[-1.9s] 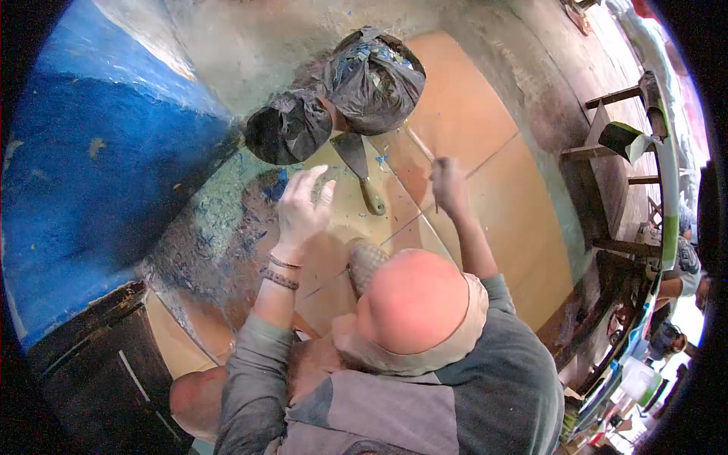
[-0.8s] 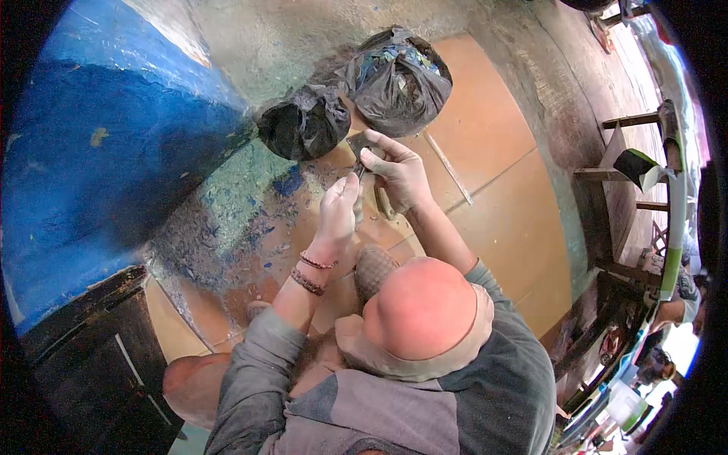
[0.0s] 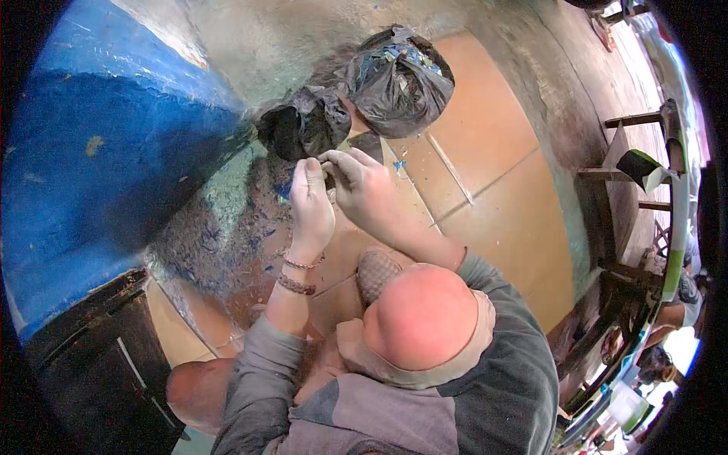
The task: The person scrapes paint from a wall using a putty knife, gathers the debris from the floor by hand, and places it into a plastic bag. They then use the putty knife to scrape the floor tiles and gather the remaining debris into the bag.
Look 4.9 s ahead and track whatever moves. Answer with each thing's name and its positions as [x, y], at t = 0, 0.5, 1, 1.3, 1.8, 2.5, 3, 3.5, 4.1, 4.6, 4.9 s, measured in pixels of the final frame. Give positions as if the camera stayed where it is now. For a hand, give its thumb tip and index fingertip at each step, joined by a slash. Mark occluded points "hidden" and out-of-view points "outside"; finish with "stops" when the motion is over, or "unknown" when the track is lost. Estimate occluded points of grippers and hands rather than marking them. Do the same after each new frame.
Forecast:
small black plastic bag: [305, 122] [305, 122] [288, 124] [310, 118] [305, 128] [304, 128] [304, 128] [307, 125] [506, 167] [468, 158] [468, 177]
putty knife: [369, 148] [369, 148] [369, 148] [369, 148] [376, 172] [505, 95] [264, 48] [289, 64] stops
left hand: [312, 158]/[328, 165] [286, 142]/[295, 125] [286, 140]/[287, 140] [290, 158]/[284, 158] [281, 168]/[271, 161] [277, 172]/[270, 164] [261, 228]/[257, 223] [281, 128]/[272, 130] [458, 146]/[452, 134] [439, 174]/[432, 172] [443, 166]/[434, 161]
right hand: [332, 170]/[329, 157] [312, 162]/[306, 140] [311, 127]/[304, 113] [297, 134]/[296, 132] [386, 192]/[402, 179] [475, 135]/[491, 129] [281, 55]/[285, 49] [337, 110]/[334, 89] [558, 142]/[569, 120] [468, 214]/[473, 208] [455, 194]/[464, 191]

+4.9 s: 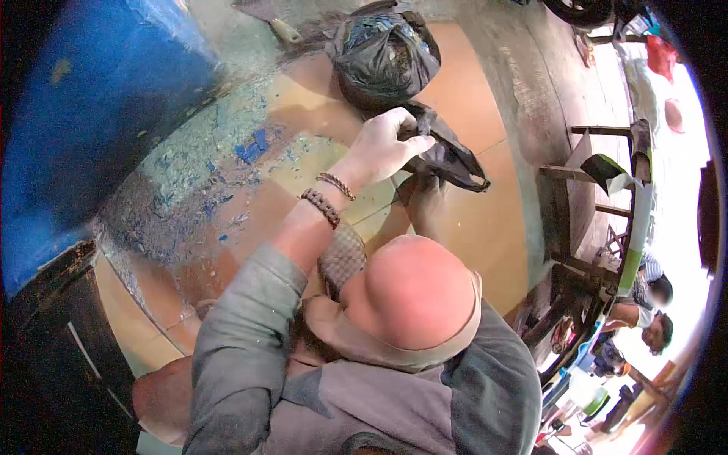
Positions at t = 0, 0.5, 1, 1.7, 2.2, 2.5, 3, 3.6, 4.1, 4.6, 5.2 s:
small black plastic bag: [444, 154] [443, 159] [420, 156] [391, 138] stops
clump of blue paint chips: [199, 176] [199, 176] [199, 176] [181, 196] [162, 217] [162, 217] [162, 217] [152, 220] [133, 226] [132, 226] [146, 216]
left hand: [429, 135]/[417, 130] [438, 127]/[446, 101] [419, 129]/[429, 100] [143, 234]/[135, 235] [202, 334]/[210, 338] [192, 332]/[205, 327] [177, 326]/[193, 345] [119, 227]/[116, 259] [114, 241]/[108, 261] [105, 225]/[97, 249] [111, 205]/[99, 222]
right hand: [422, 172]/[430, 171] [379, 221]/[379, 219] [441, 153]/[442, 156] [281, 192]/[279, 160] [241, 153]/[235, 124] [269, 117]/[280, 89] [274, 125]/[266, 105] [262, 131]/[259, 107] [259, 131]/[255, 107] [257, 129]/[264, 102] [256, 130]/[260, 101]

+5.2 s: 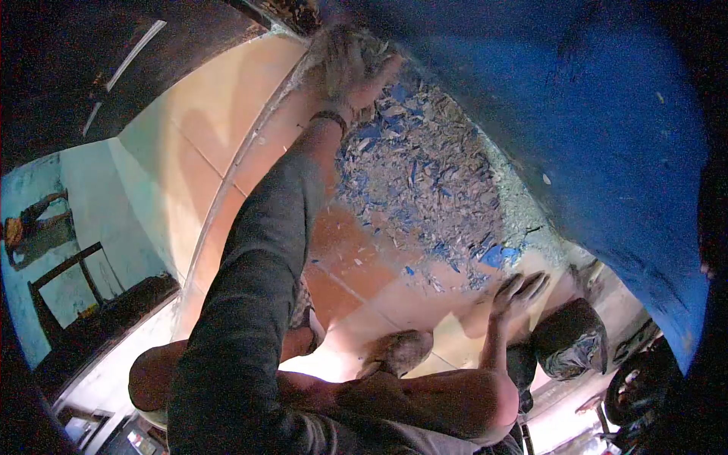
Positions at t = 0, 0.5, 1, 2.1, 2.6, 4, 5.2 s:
small black plastic bag: [520, 371] [520, 371] [520, 371] [520, 371] [520, 371] [520, 371] [493, 390]
clump of blue paint chips: [427, 176] [426, 169] [437, 180] [505, 239] [498, 261] [536, 315] outside
left hand: [398, 63]/[354, 33] [371, 79]/[330, 44] [410, 74]/[398, 48] [513, 215]/[513, 175] [495, 228]/[495, 200] [485, 231]/[495, 234] [520, 416]/[538, 402]
right hand: [520, 273]/[544, 270] [521, 272]/[546, 270] [526, 276]/[546, 274] [510, 222]/[538, 214] [510, 246]/[534, 232] [521, 286]/[525, 262] [574, 438]/[572, 431]

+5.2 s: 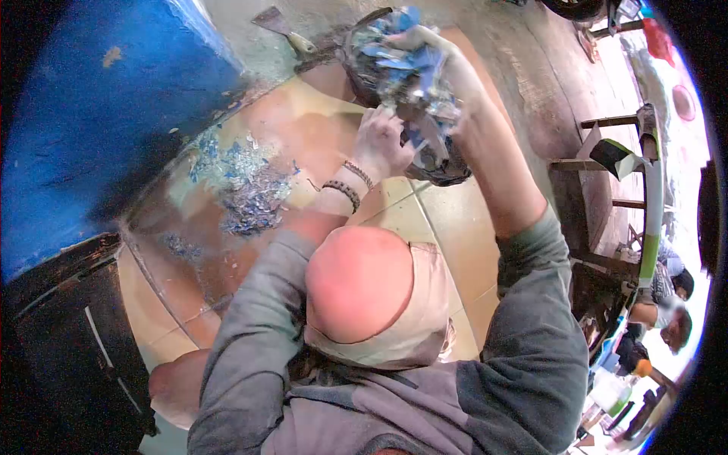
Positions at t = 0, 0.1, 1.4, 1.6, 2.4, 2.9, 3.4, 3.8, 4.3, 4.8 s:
small black plastic bag: [438, 163] [441, 162] [362, 147] [373, 143] stops
clump of blue paint chips: [412, 71] [437, 83] [223, 177] [216, 197] [212, 179] [223, 189] [225, 192] [227, 206] [222, 199] [228, 214]
left hand: [423, 133]/[403, 106] [424, 130]/[409, 123] [262, 190]/[228, 181] [260, 241]/[219, 240] [211, 151]/[190, 140] [215, 166]/[211, 152] [232, 201]/[210, 189] [167, 229]/[154, 233] [196, 260]/[177, 269] [200, 201]/[184, 190]
right hand: [396, 31]/[379, 42] [425, 43]/[407, 54] [335, 121]/[333, 114] [250, 198]/[249, 173] [208, 151]/[214, 120] [209, 161]/[207, 141] [223, 184]/[218, 155] [196, 184]/[188, 161] [251, 214]/[253, 171] [190, 199]/[177, 181]

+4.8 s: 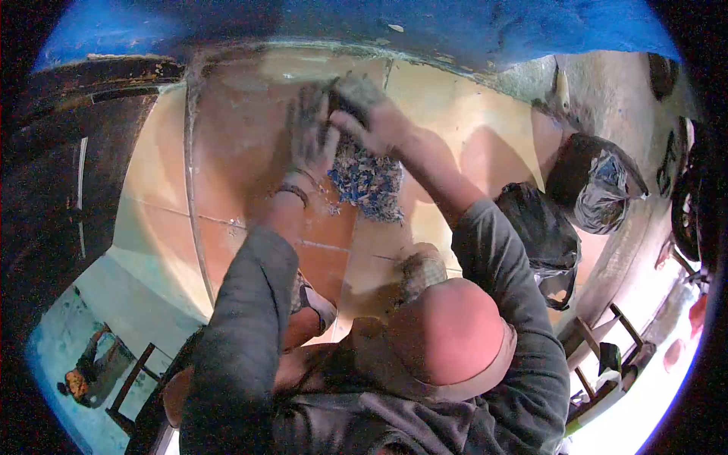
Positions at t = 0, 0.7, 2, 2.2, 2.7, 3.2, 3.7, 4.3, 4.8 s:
clump of blue paint chips: [364, 171] [361, 164] [358, 168] [390, 175] [599, 297] [591, 287] [369, 221] [363, 176] [340, 166]
left hand: [338, 123]/[324, 91] [347, 150]/[334, 116] [318, 153]/[307, 132] [346, 140]/[344, 127] [526, 265]/[531, 220] [554, 265]/[555, 249] [546, 264]/[545, 251] [364, 194]/[315, 171] [317, 146]/[295, 116]
right hand: [338, 120]/[336, 80] [350, 184]/[347, 116] [360, 183]/[362, 149] [399, 198]/[416, 180] [601, 301]/[602, 281] [584, 269]/[579, 256] [555, 274]/[570, 257] [386, 210]/[392, 174] [341, 180]/[338, 112]

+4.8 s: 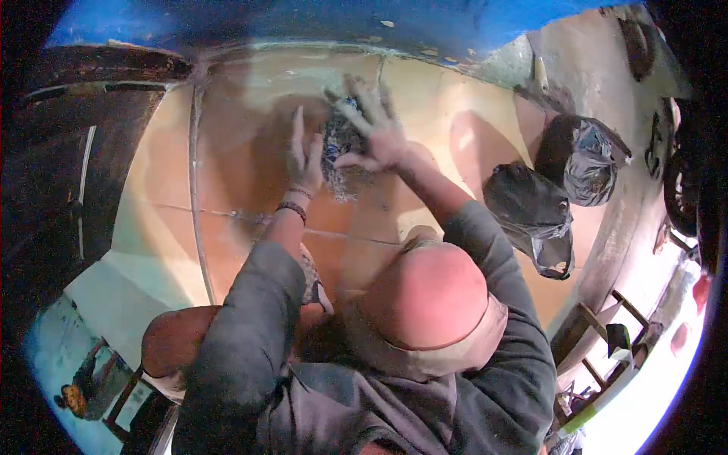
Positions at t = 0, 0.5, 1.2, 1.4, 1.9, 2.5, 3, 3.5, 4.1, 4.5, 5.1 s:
clump of blue paint chips: [341, 148] [350, 153] [404, 138] [472, 140] [596, 228] [371, 153] [365, 147] [348, 156] [331, 157] [324, 145] [348, 163]
left hand: [319, 130]/[299, 105] [302, 133]/[289, 113] [333, 138]/[315, 119] [345, 144]/[327, 123] [356, 149]/[335, 123] [427, 191]/[429, 155] [313, 159]/[301, 144] [237, 193]/[224, 190] [329, 98]/[309, 70] [287, 143]/[267, 126] [339, 153]/[328, 127]
right hand: [342, 162]/[338, 99] [329, 171]/[318, 141] [397, 137]/[400, 125] [455, 131]/[462, 133] [597, 214]/[597, 214] [569, 237]/[575, 223] [394, 178]/[418, 138] [319, 154]/[316, 107] [326, 173]/[348, 118] [301, 127]/[306, 80] [354, 136]/[370, 97]

